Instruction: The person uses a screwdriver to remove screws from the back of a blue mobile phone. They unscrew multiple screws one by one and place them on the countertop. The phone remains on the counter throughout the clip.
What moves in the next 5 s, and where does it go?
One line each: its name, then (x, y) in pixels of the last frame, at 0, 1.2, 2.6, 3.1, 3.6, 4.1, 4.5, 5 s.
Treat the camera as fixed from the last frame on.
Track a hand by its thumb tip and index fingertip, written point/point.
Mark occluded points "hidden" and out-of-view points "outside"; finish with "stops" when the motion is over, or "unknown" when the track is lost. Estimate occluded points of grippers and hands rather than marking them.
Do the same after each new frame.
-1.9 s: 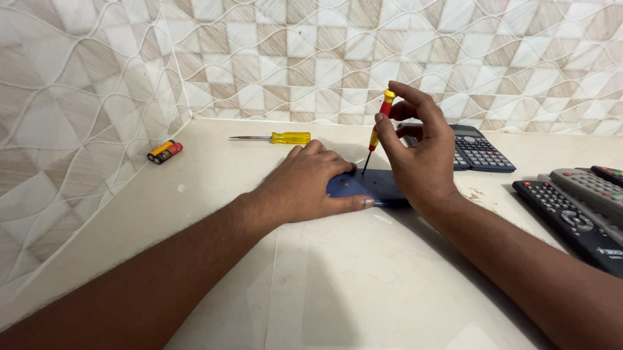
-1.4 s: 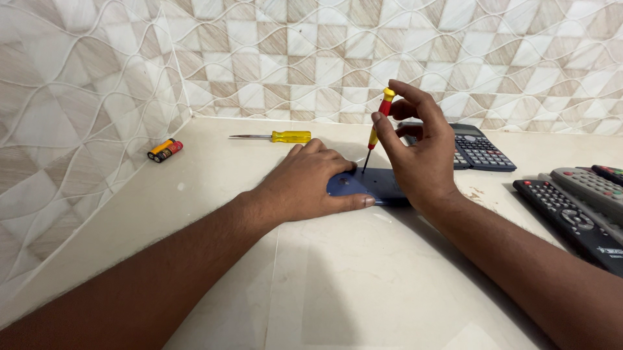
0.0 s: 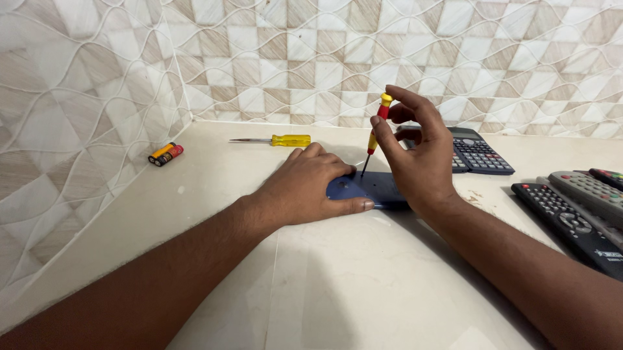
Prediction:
red and yellow screwdriver: (376, 130) (376, 130) (378, 131) (408, 151) (444, 179) (433, 190) stops
left hand: (370, 212)/(344, 176) (371, 212)/(345, 177) (370, 212)/(344, 177) (369, 211)/(346, 175) (369, 211)/(346, 174) (368, 212)/(345, 173) (370, 212)/(348, 172) (367, 212)/(351, 152)
right hand: (374, 123)/(386, 91) (380, 125)/(386, 91) (382, 124)/(389, 90) (400, 140)/(405, 125) (429, 166)/(435, 157) (425, 164)/(430, 167) (398, 165)/(402, 162) (366, 180)/(371, 178)

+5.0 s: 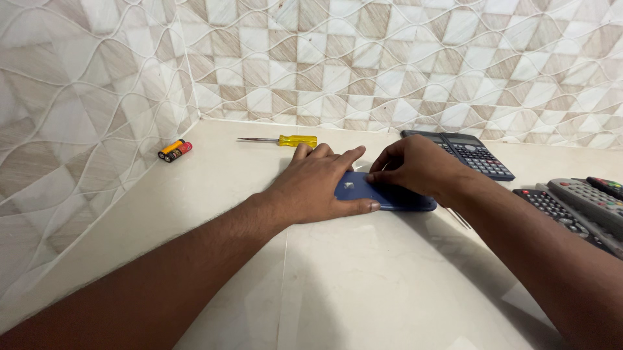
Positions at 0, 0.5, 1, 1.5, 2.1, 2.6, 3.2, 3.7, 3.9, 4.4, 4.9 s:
tiny black screw: (368, 179) (368, 174) (371, 163) (366, 162) (361, 161) (362, 161) (309, 175) (276, 186) stops
left hand: (374, 213)/(358, 154) (374, 211)/(357, 154) (362, 166)/(356, 158) (362, 168)/(357, 165) (359, 163)/(352, 163) (357, 164)/(352, 160) (280, 204)/(277, 142) (271, 208)/(267, 154) (269, 208)/(267, 155) (270, 210)/(271, 156) (269, 209)/(269, 169)
right hand: (372, 181)/(377, 180) (374, 171)/(375, 177) (376, 161)/(375, 169) (374, 163)/(371, 174) (367, 169)/(369, 168) (368, 168)/(371, 164) (313, 175)/(314, 176) (282, 187)/(287, 186) (281, 187)/(286, 186) (281, 189)/(284, 187) (290, 168)/(288, 166)

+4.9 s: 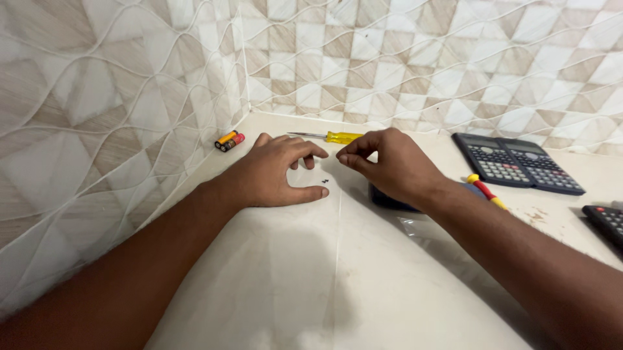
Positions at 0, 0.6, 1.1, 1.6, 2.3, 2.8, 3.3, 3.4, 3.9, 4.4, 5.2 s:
red and yellow screwdriver: (490, 194) (490, 194) (490, 194) (498, 201) (518, 157) (496, 184) (503, 188) (501, 189) (495, 190) (517, 165) (517, 137)
blue mobile phone: (403, 202) (403, 202) (403, 202) (443, 188) (441, 190) (438, 192) (438, 192) (437, 192) (433, 190) stops
left hand: (321, 199)/(322, 161) (345, 193)/(345, 149) (417, 222)/(413, 149) (416, 214)/(401, 140) (412, 213)/(403, 140) (395, 190)/(395, 133) (391, 195)/(394, 140) (392, 197)/(396, 140) (402, 188)/(394, 138) (423, 229)/(412, 163) (422, 232)/(405, 184)
right hand: (344, 161)/(341, 160) (439, 148)/(439, 153) (515, 146)/(516, 165) (482, 189)/(495, 204) (494, 168)/(500, 174) (469, 200)/(475, 194) (457, 222)/(459, 196) (454, 223)/(456, 199) (450, 220)/(456, 205) (522, 137)/(479, 145) (518, 135)/(552, 99)

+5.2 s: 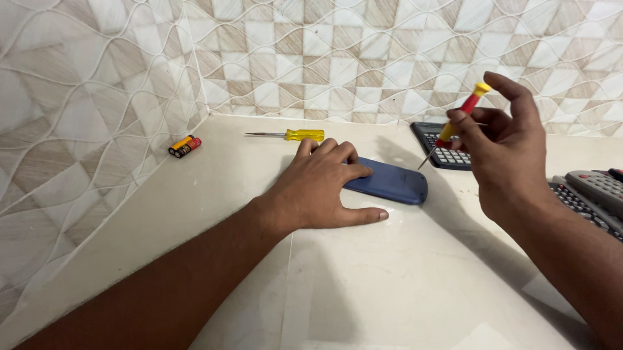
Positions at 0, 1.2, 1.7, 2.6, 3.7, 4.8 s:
red and yellow screwdriver: (455, 122) (440, 119) (433, 110) (327, 224) stops
blue mobile phone: (377, 180) (349, 170) (333, 175) stops
tiny black screw: hidden (280, 178) (280, 178) (280, 178) (276, 179) (257, 146)
left hand: (377, 224)/(360, 177) (368, 190)/(363, 163) (335, 172)/(324, 150) (253, 191)/(242, 179) (252, 192)/(237, 180) (259, 193)/(241, 179)
right hand: (457, 120)/(484, 82) (445, 115)/(465, 83) (441, 104)/(465, 74) (314, 197)/(308, 172) (280, 176)/(286, 173) (262, 144)/(268, 144)

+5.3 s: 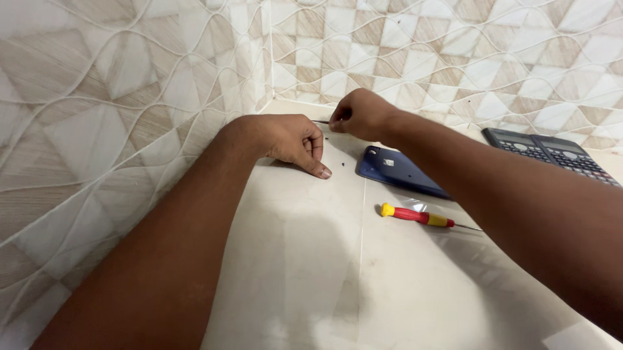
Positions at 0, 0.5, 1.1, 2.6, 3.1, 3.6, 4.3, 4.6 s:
red and yellow screwdriver: (426, 218) (426, 218) (426, 218) (503, 106) (511, 120) (495, 123) stops
blue mobile phone: (406, 173) (406, 173) (406, 173) (422, 170) (424, 165) (426, 175) stops
tiny black screw: (343, 164) (342, 164) (330, 143) hidden (339, 139) stops
left hand: (326, 181)/(309, 166) (324, 183)/(307, 169) (326, 183)/(309, 169) (416, 194)/(415, 137) (435, 202)/(416, 158) (449, 211)/(429, 170) (436, 207)/(420, 168) (437, 207)/(420, 168)
right hand: (335, 130)/(337, 127) (348, 166)/(351, 160) (334, 144)/(340, 144) (504, 96)/(526, 67) (508, 117)/(528, 87) (492, 119)/(514, 92) (486, 124)/(507, 95) (482, 125)/(505, 97)

